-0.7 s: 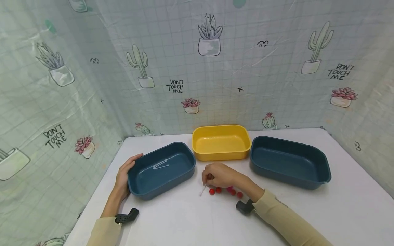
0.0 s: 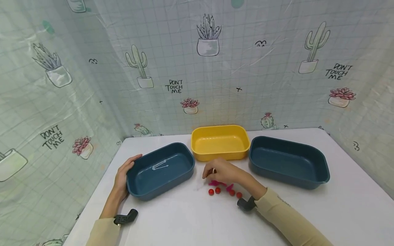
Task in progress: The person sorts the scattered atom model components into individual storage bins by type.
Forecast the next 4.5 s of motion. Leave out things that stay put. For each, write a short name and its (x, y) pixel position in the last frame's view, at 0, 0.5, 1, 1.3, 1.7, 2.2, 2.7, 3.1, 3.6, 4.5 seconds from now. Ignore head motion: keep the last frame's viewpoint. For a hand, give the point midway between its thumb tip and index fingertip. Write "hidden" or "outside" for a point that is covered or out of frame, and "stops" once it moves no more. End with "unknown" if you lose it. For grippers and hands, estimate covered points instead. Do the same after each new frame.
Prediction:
thin white stick: (201, 185) (202, 182) (198, 170) (194, 164) (188, 161) (176, 158) (166, 158) (160, 160) (157, 164) (158, 166)
right hand: (203, 180) (205, 176) (202, 169) (198, 165) (192, 160) (181, 156) (170, 155) (164, 157) (161, 163) (162, 167)

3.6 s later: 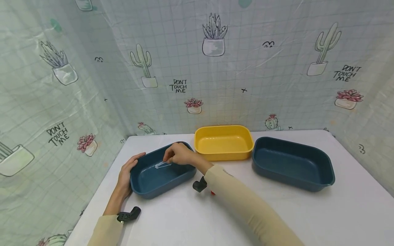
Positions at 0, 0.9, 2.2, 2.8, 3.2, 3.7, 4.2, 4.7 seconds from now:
left hand: (139, 156) (139, 156) (139, 156) (139, 156) (139, 156) (138, 156) (127, 147) (167, 145)
right hand: (165, 163) (166, 167) (168, 157) (192, 158) (212, 165) (229, 175) (232, 182) (232, 184)

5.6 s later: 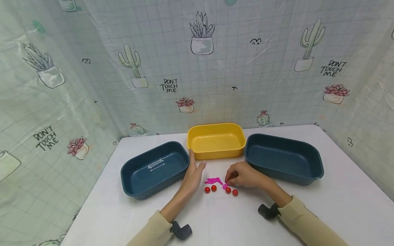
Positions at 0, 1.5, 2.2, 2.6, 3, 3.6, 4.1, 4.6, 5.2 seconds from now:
pink teardrop-shaped model piece: (225, 186) (225, 186) (224, 184) (223, 178) (222, 172) (216, 151) (205, 137) (200, 135) (197, 144)
left hand: (196, 154) (192, 144) (190, 143) stops
right hand: (225, 184) (226, 186) (224, 184) (224, 178) (223, 171) (214, 150) (204, 134) (199, 131) (196, 140)

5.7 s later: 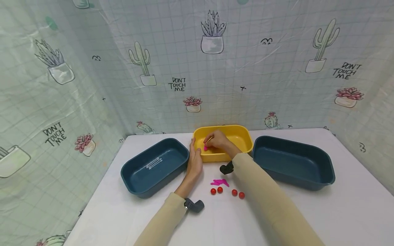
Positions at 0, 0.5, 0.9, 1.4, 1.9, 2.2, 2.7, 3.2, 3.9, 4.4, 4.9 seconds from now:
right hand: (204, 144) (204, 145) (204, 146) (204, 145) (208, 138) (209, 135) (212, 147) (216, 172) (216, 180) stops

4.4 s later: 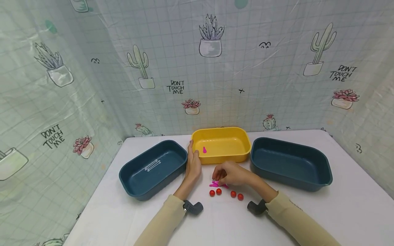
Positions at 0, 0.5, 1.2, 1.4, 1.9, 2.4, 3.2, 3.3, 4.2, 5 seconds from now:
pink teardrop-shaped model piece: (216, 182) (216, 181) (217, 178) (217, 178) (217, 176) (216, 166) (213, 144) (214, 143) (210, 145) (211, 150)
right hand: (214, 183) (215, 182) (214, 179) (213, 178) (213, 174) (212, 164) (210, 140) (210, 139) (208, 142) (208, 147)

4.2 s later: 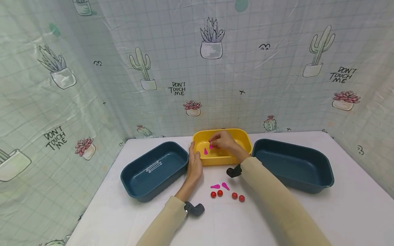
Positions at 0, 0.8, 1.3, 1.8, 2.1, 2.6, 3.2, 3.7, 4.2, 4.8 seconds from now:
right hand: (209, 143) (209, 148) (209, 150) (209, 150) (209, 149) (209, 145) (210, 143) (217, 159) (221, 176) (223, 183)

